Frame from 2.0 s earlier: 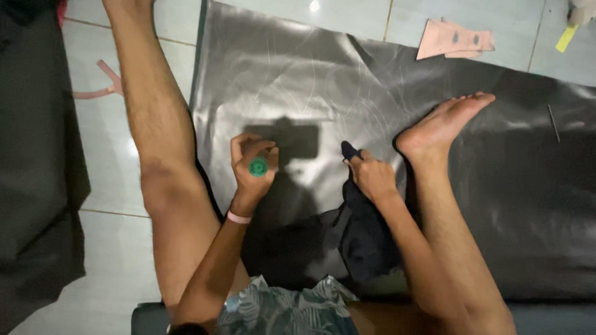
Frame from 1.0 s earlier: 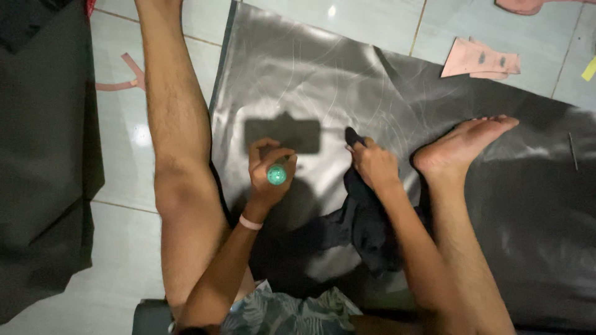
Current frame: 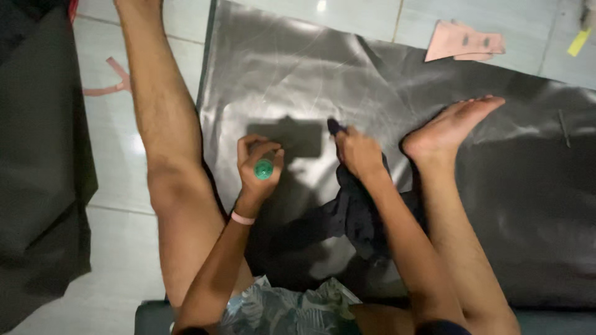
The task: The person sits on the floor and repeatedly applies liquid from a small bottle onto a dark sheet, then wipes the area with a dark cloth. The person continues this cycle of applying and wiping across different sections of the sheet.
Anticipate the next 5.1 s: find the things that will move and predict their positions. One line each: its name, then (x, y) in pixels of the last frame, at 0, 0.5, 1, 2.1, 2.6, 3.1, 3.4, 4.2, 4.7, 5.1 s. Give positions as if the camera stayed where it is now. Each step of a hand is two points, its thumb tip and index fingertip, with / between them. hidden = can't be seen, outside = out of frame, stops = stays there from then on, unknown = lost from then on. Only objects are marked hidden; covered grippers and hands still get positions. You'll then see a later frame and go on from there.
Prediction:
small bottle with green cap and yellow label: (264, 167) (307, 182) (310, 213) (329, 197) (352, 170) (344, 176) (323, 165) (316, 176) stops
dark wiping cloth: (358, 214) (367, 259) (368, 230) (412, 259) (406, 260) (365, 248) (370, 212) (367, 230) (376, 229) (377, 247)
left hand: (280, 153)/(276, 147) (311, 183)/(316, 172) (320, 205)/(321, 199) (347, 199)/(357, 187) (381, 185)/(376, 173) (363, 179)/(371, 171) (338, 155)/(336, 149) (331, 159)/(330, 154) stops
right hand: (335, 140)/(342, 139) (373, 229)/(376, 232) (354, 145)/(359, 149) (374, 223)/(372, 214) (387, 215)/(370, 223) (390, 199)/(376, 210) (374, 140)/(377, 146) (373, 150)/(376, 156) (392, 167)/(396, 172) (376, 199)/(380, 199)

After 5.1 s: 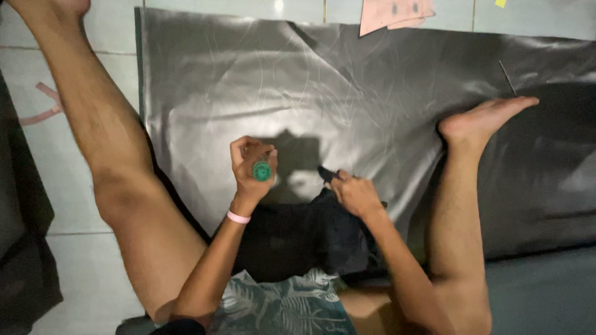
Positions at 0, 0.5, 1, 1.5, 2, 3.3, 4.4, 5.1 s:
small bottle with green cap and yellow label: (262, 169) (263, 172) (261, 173) (260, 176) (259, 169) (257, 169) (258, 170) (276, 164)
dark wiping cloth: (340, 231) (337, 241) (346, 235) (345, 242) (348, 232) (357, 218) (342, 211) (348, 227)
right hand: (333, 184)/(338, 183) (334, 196)/(337, 194) (350, 171)/(358, 174) (354, 182)/(360, 185) (352, 159)/(359, 163) (360, 139)/(367, 141) (346, 130)/(351, 138) (367, 178)/(371, 185)

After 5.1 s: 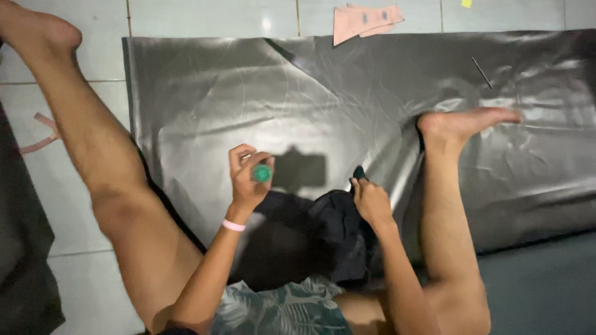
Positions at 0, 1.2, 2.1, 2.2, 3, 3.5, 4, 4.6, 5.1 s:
small bottle with green cap and yellow label: (262, 172) (322, 169) (294, 156) stops
dark wiping cloth: (340, 231) (322, 238) (345, 222) (347, 214) (333, 237) (338, 230) (342, 230) (346, 221) (351, 214)
left hand: (271, 163)/(267, 157) (355, 180)/(351, 171) (310, 144)/(307, 139) stops
right hand: (355, 181)/(360, 188) (365, 214)/(352, 225) (366, 151)/(373, 153) (368, 148)/(373, 148) (357, 202)/(352, 195) (364, 181)/(368, 184) (373, 177)/(378, 184) (370, 125)/(374, 132) (374, 117)/(379, 125)

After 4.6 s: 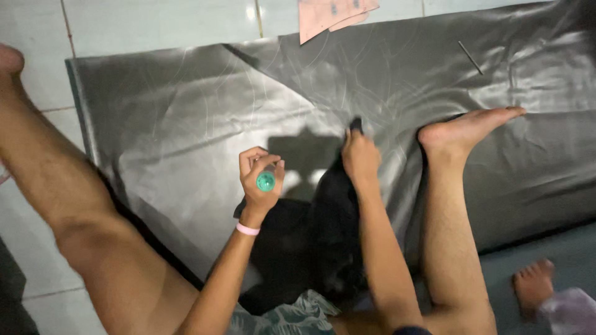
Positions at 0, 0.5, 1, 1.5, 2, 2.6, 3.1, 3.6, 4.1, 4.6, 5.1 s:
small bottle with green cap and yellow label: (266, 178) (267, 179) (267, 176) (266, 182) (268, 185) (269, 180) (279, 176) (274, 171) (277, 141) (269, 157) (226, 143)
dark wiping cloth: (333, 233) (338, 223) (337, 222) (337, 228) (343, 237) (333, 226) (337, 232) (326, 237) (318, 243) (304, 224) (328, 201)
left hand: (282, 161)/(278, 157) (282, 164)/(279, 159) (282, 163)/(279, 159) (282, 165)/(277, 161) (284, 168)/(280, 163) (283, 165)/(278, 160) (291, 163)/(287, 158) (292, 162)/(297, 152) (313, 154)/(304, 143) (283, 155)/(283, 142) (240, 128)/(236, 123)
right hand: (348, 132)/(353, 137) (351, 123)/(357, 130) (359, 155)/(368, 160) (355, 148)/(362, 152) (365, 167)/(370, 166) (343, 146)/(340, 148) (331, 151)/(341, 161) (321, 187)/(321, 167) (335, 183)/(322, 203) (324, 159)/(322, 169) (286, 121)/(292, 123)

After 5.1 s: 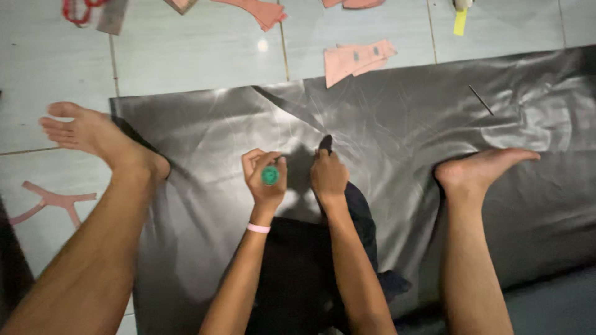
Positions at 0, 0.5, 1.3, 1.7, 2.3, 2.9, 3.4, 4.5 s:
dark wiping cloth: (361, 233) (367, 236) (345, 251) (344, 251) (339, 244) (363, 234) (350, 247) (343, 199)
right hand: (320, 155)/(325, 157) (330, 155)/(332, 156) (362, 179)/(363, 182) (366, 174)/(369, 169) (346, 160)/(345, 155) (325, 148)/(329, 155) (344, 176)/(341, 171) (327, 127)/(332, 130)

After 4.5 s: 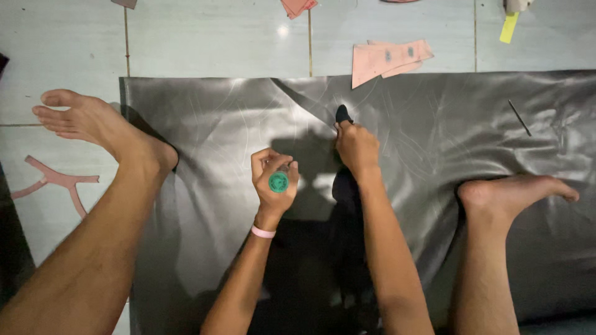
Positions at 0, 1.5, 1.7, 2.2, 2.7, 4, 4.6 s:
small bottle with green cap and yellow label: (278, 181) (342, 193) (377, 202) (415, 176) (409, 215) (318, 240) (271, 231)
dark wiping cloth: (346, 200) (505, 333) outside (442, 280) (442, 280) (483, 279) (466, 286)
left hand: (295, 161)/(291, 155) (359, 190)/(355, 186) (396, 199)/(393, 193) (424, 179)/(414, 164) (410, 228)/(413, 207) (353, 237)/(348, 225) (286, 222)/(283, 215)
right hand: (339, 125)/(344, 129) (562, 200)/(544, 191) (565, 193)/(547, 190) (489, 129)/(501, 157) (428, 170)/(513, 133) (400, 271)/(391, 286) (336, 238)/(348, 242)

